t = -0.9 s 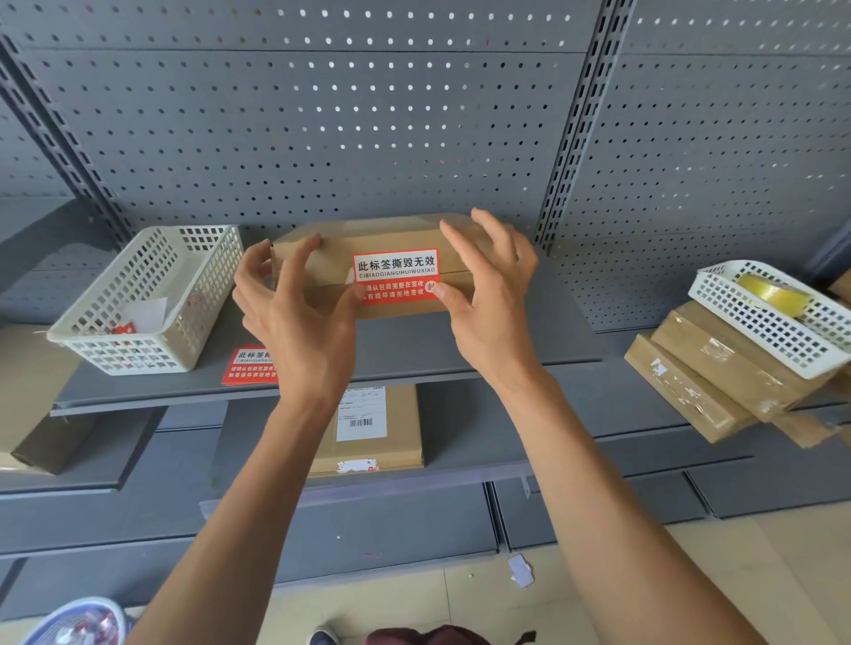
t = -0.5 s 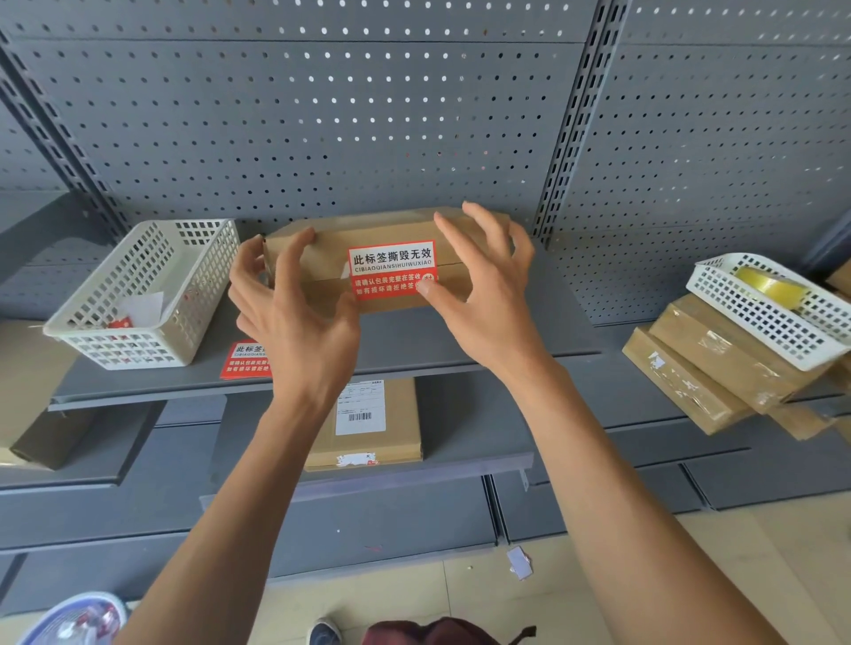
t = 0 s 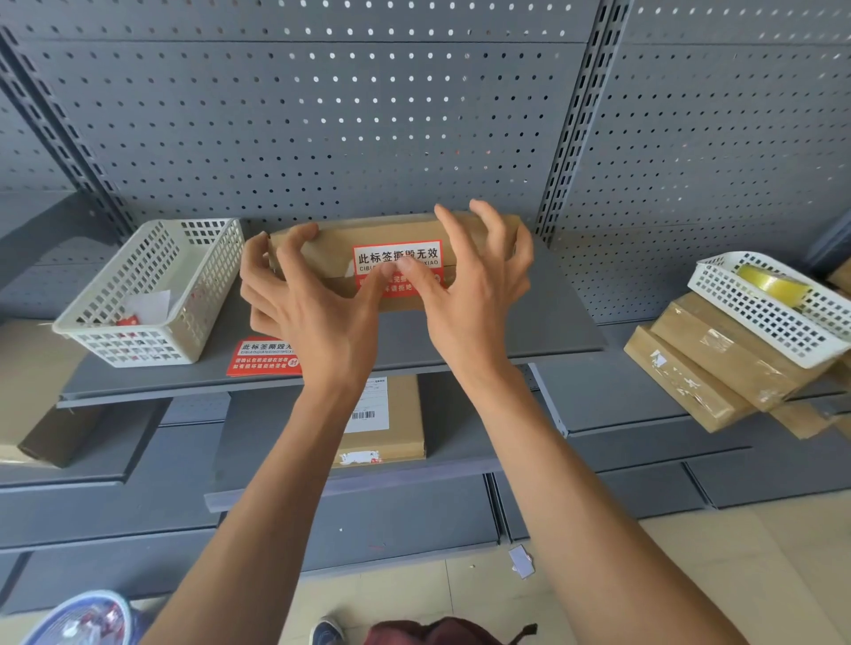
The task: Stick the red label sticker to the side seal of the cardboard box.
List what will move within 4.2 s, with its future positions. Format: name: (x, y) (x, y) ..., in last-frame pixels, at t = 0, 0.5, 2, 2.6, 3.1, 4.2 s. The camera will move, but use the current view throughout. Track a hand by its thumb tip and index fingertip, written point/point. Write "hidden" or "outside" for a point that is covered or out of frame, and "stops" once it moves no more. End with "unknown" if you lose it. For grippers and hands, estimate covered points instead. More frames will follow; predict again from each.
brown cardboard box with red label: (392, 259) (385, 262) (386, 263) (394, 263) (403, 264) (408, 270)
left hand: (398, 263)/(321, 230) (355, 272)/(309, 236) (361, 309)/(316, 247) (386, 308)/(325, 248) (365, 323)/(341, 259) (370, 357)/(358, 303)
right hand: (400, 252)/(437, 211) (429, 259)/(433, 218) (434, 306)/(440, 231) (427, 301)/(450, 230) (463, 305)/(465, 241) (481, 348)/(458, 289)

